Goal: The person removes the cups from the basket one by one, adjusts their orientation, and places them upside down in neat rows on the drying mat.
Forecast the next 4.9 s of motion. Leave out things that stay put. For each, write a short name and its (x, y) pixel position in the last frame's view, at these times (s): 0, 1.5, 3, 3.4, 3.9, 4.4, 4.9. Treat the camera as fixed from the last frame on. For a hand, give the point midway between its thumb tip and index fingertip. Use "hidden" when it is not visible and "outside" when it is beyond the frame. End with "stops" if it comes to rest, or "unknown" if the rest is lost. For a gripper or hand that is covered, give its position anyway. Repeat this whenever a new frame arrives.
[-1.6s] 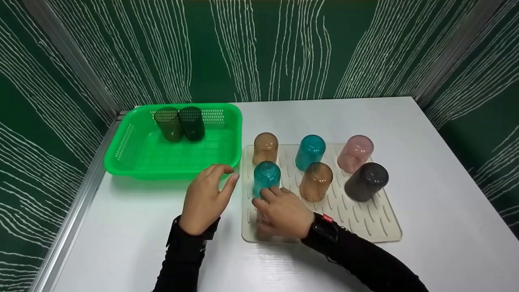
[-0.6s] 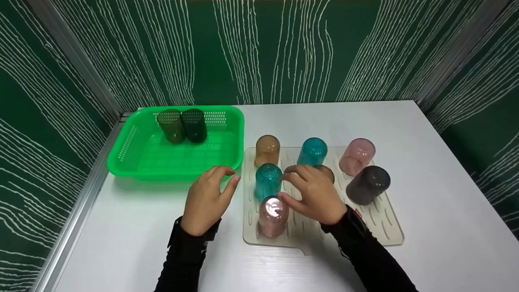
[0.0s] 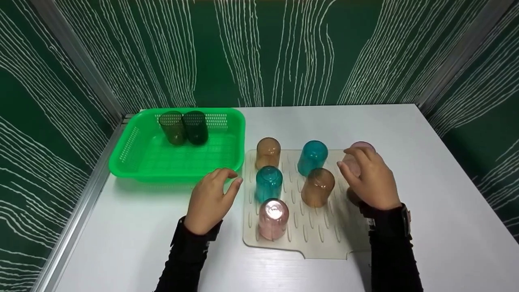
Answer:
dark gray translucent cup: (195, 128) (199, 127) (215, 111) (254, 137) (286, 173) (302, 180) (304, 181)
left hand: (250, 176) (207, 123) (218, 111) (248, 144) (277, 183) (292, 190) (292, 191)
right hand: (352, 157) (366, 158) (351, 161) (344, 160) (329, 166) (318, 171) (318, 173)

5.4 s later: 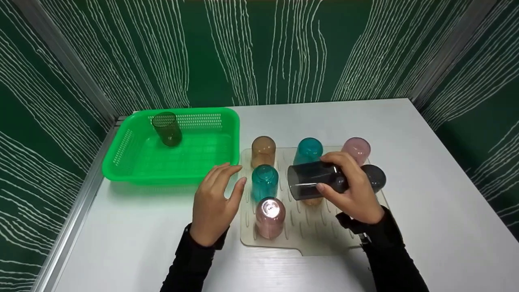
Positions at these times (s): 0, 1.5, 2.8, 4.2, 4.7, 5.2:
dark gray translucent cup: (316, 180) (318, 219) stops
left hand: (255, 173) (246, 171) (240, 168) (236, 164) (205, 128) (177, 109)
right hand: (329, 171) (318, 212) (337, 166) (355, 157) stops

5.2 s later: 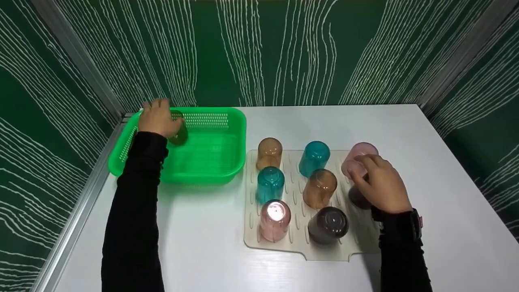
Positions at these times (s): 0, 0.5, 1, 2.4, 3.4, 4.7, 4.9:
brown translucent cup: (177, 128) (175, 127) (175, 127) (216, 115) (314, 182) (338, 182) (349, 183)
left hand: (185, 108) (188, 121) (189, 132) (220, 119) (300, 188) (292, 191) (284, 188)
right hand: (364, 163) (360, 165) (359, 165) (359, 160) (334, 182) (358, 175) (366, 171)

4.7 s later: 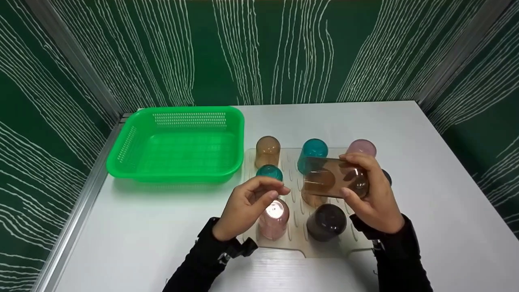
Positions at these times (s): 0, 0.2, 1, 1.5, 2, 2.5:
brown translucent cup: (335, 178) (346, 179) (375, 202) (373, 220) stops
left hand: (290, 189) (282, 185) (259, 179) stops
right hand: (356, 171) (364, 168) (387, 190) (383, 205) stops

